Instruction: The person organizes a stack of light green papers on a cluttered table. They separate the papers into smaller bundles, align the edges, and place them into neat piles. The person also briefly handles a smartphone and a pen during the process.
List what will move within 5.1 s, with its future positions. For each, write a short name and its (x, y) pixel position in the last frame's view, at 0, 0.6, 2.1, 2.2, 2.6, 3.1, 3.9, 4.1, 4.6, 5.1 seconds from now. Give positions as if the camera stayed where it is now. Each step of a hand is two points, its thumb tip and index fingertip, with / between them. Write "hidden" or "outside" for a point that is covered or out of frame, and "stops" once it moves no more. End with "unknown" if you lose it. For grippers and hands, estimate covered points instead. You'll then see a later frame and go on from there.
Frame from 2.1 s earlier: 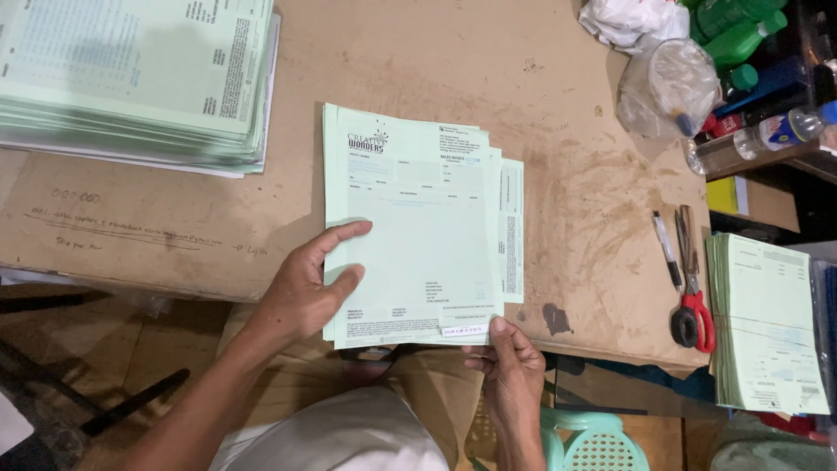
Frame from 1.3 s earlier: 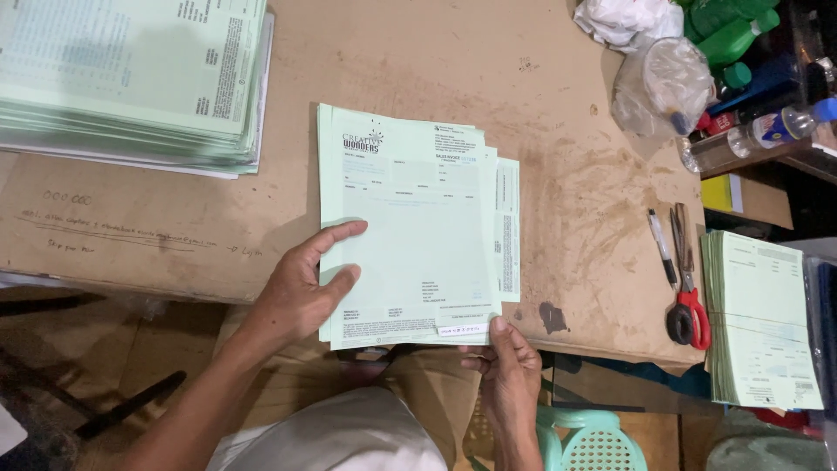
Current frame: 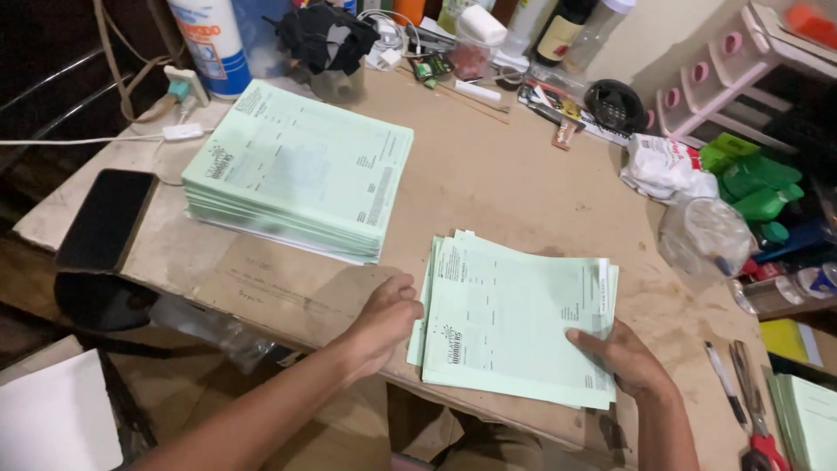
bundle of light green forms with white label: (521, 321) (514, 322) (530, 322) (535, 309) (556, 307) (562, 277) (541, 279) (529, 278) (519, 286) (509, 292)
left hand: (420, 318)/(411, 278) (429, 314)/(430, 293) (468, 298)/(472, 270) (463, 288)/(469, 254) (469, 274)/(462, 219) (479, 241)/(484, 225) (452, 247)/(446, 204) (442, 246)/(437, 216) (439, 271)/(411, 194) (426, 258)/(426, 235)
right hand: (570, 333)/(563, 321) (558, 338)/(570, 326) (597, 324)/(599, 311) (596, 331)/(598, 321) (610, 338)/(612, 322) (614, 313)/(619, 307) (607, 329)/(609, 321) (623, 329)/(626, 319) (611, 350)/(652, 318) (625, 345)/(616, 334)

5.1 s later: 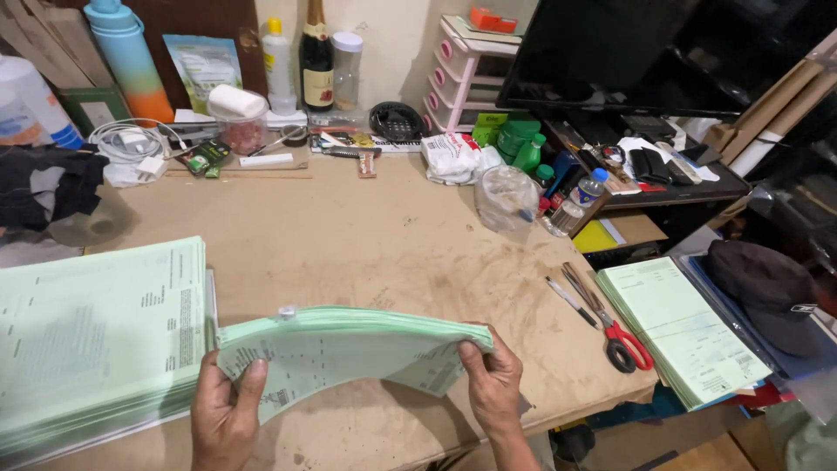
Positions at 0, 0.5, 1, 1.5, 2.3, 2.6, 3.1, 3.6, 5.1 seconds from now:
bundle of light green forms with white label: (356, 351) (353, 355) (377, 346) (399, 335) hidden hidden (400, 320) (396, 343) (402, 346)
left hand: (259, 366)/(253, 340) (254, 367)/(246, 346) (271, 387)/(226, 320) (246, 369)/(240, 336) (209, 296)/(172, 255) (146, 256)/(144, 254) (179, 270)/(152, 244) (276, 367)/(275, 335) (304, 369)/(292, 349)
right hand: (467, 339)/(459, 331) (476, 347)/(461, 345) (465, 364)/(482, 313) (475, 351)/(471, 349) unknown

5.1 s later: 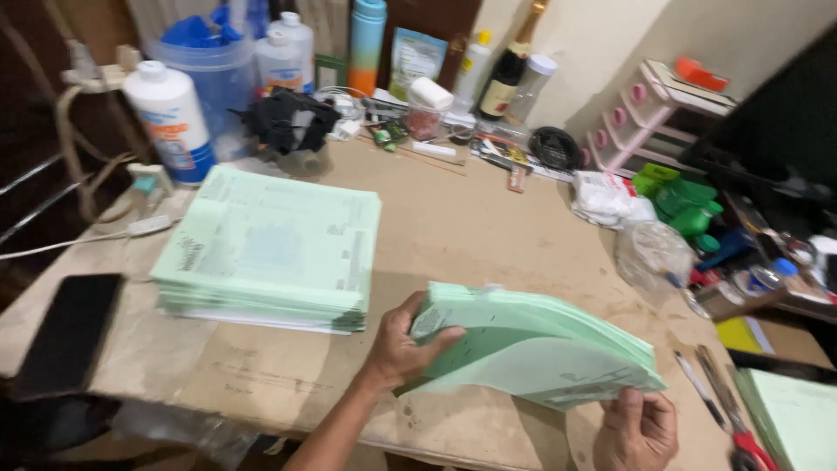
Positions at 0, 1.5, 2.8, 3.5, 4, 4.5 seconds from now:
bundle of light green forms with white label: (534, 351) (494, 351) (521, 349) (497, 353) (485, 362) (533, 362)
left hand: (458, 333)/(448, 312) (434, 340)/(425, 323) (450, 313)/(450, 298) (434, 260)/(433, 263) (436, 305)/(431, 280) (415, 339)/(407, 331)
right hand: (632, 385)/(633, 395) (610, 396)/(621, 393) (619, 364)/(621, 345) (567, 324)/(559, 339) (579, 353)/(561, 358) (606, 385)/(601, 387)

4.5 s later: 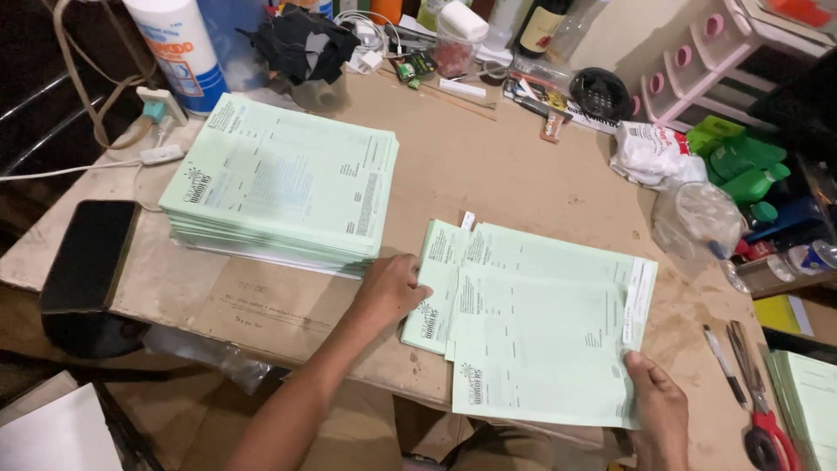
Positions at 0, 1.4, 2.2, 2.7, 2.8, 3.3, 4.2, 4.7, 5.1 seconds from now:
bundle of light green forms with white label: (552, 327) (528, 338) (675, 312) (559, 309) (543, 312) (534, 310) (549, 313) (575, 317) (549, 303)
left hand: (430, 295)/(422, 286) (450, 326)/(459, 305) (448, 329)/(455, 304) (468, 361)/(464, 345) (463, 348)/(463, 343) (480, 311)/(486, 315) (460, 377)/(473, 295) (462, 366)/(458, 349) (457, 336)/(462, 337)
right hand: (628, 358)/(622, 359) (625, 364)/(606, 357) (699, 387)/(701, 382) (634, 365)/(630, 362) (621, 366)/(618, 360) (602, 343)/(603, 358) (624, 336)/(620, 333) (652, 344)/(645, 345) (613, 335)/(623, 330)

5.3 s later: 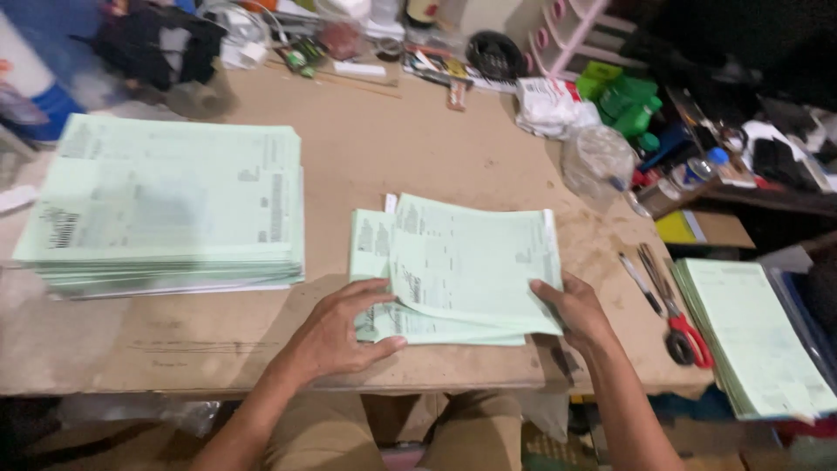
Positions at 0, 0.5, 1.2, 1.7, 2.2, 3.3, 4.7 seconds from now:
bundle of light green forms with white label: (473, 266) (511, 250) (471, 257) (468, 231) (439, 240) (454, 228) (437, 280)
left hand: (395, 339)/(393, 303) (408, 257)/(403, 235) (370, 239)/(362, 211) (339, 224)/(353, 222) (341, 214)/(355, 234) (360, 225)/(366, 214) (356, 273)/(323, 253)
right hand: (529, 286)/(538, 275) (584, 281)/(588, 255) (546, 279)/(557, 244) (533, 251)/(537, 234) (535, 247)/(525, 238) (527, 258)/(534, 235) (499, 280)/(493, 274)

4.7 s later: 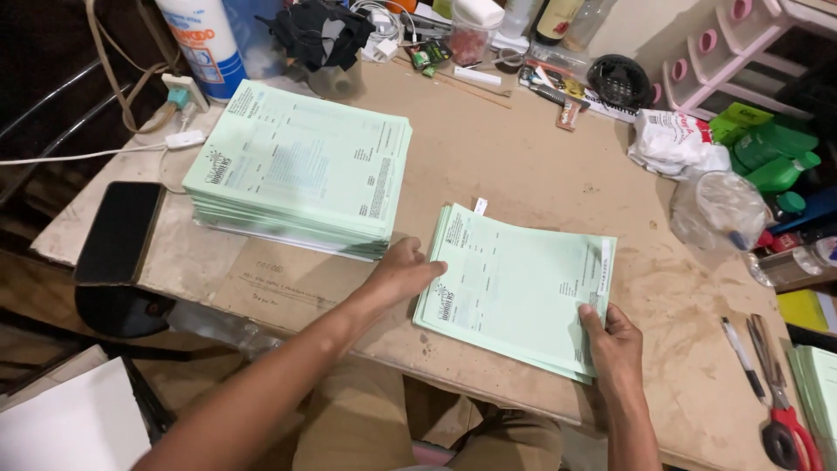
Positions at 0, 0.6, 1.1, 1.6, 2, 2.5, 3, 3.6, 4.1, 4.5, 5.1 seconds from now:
bundle of light green forms with white label: (519, 290) (528, 293) (510, 324) (519, 391) (615, 240) (565, 261) (559, 265) (570, 268) (558, 318) (556, 342) (566, 283)
bundle of light green forms with white tab: (510, 307) (523, 304) (507, 328) hidden hidden hidden hidden hidden hidden hidden hidden
left hand: (445, 263)/(416, 239) (459, 273)/(455, 250) (461, 352)/(448, 321) (471, 396)/(468, 378) (510, 255)/(499, 241) (505, 237)/(481, 172) (505, 232)/(511, 204) (505, 229)/(478, 154) (552, 265)/(566, 226) (434, 258)/(417, 207) (472, 252)/(482, 224)
right hand: (584, 308)/(578, 301) (584, 307)/(578, 298) (563, 386)/(509, 374) (572, 429)/(555, 412) (622, 313)/(642, 279) (605, 295)/(618, 269) (614, 290)/(615, 263) (639, 295)/(642, 267) (670, 327)/(677, 295) (650, 381)/(629, 370) (614, 327)/(609, 320)

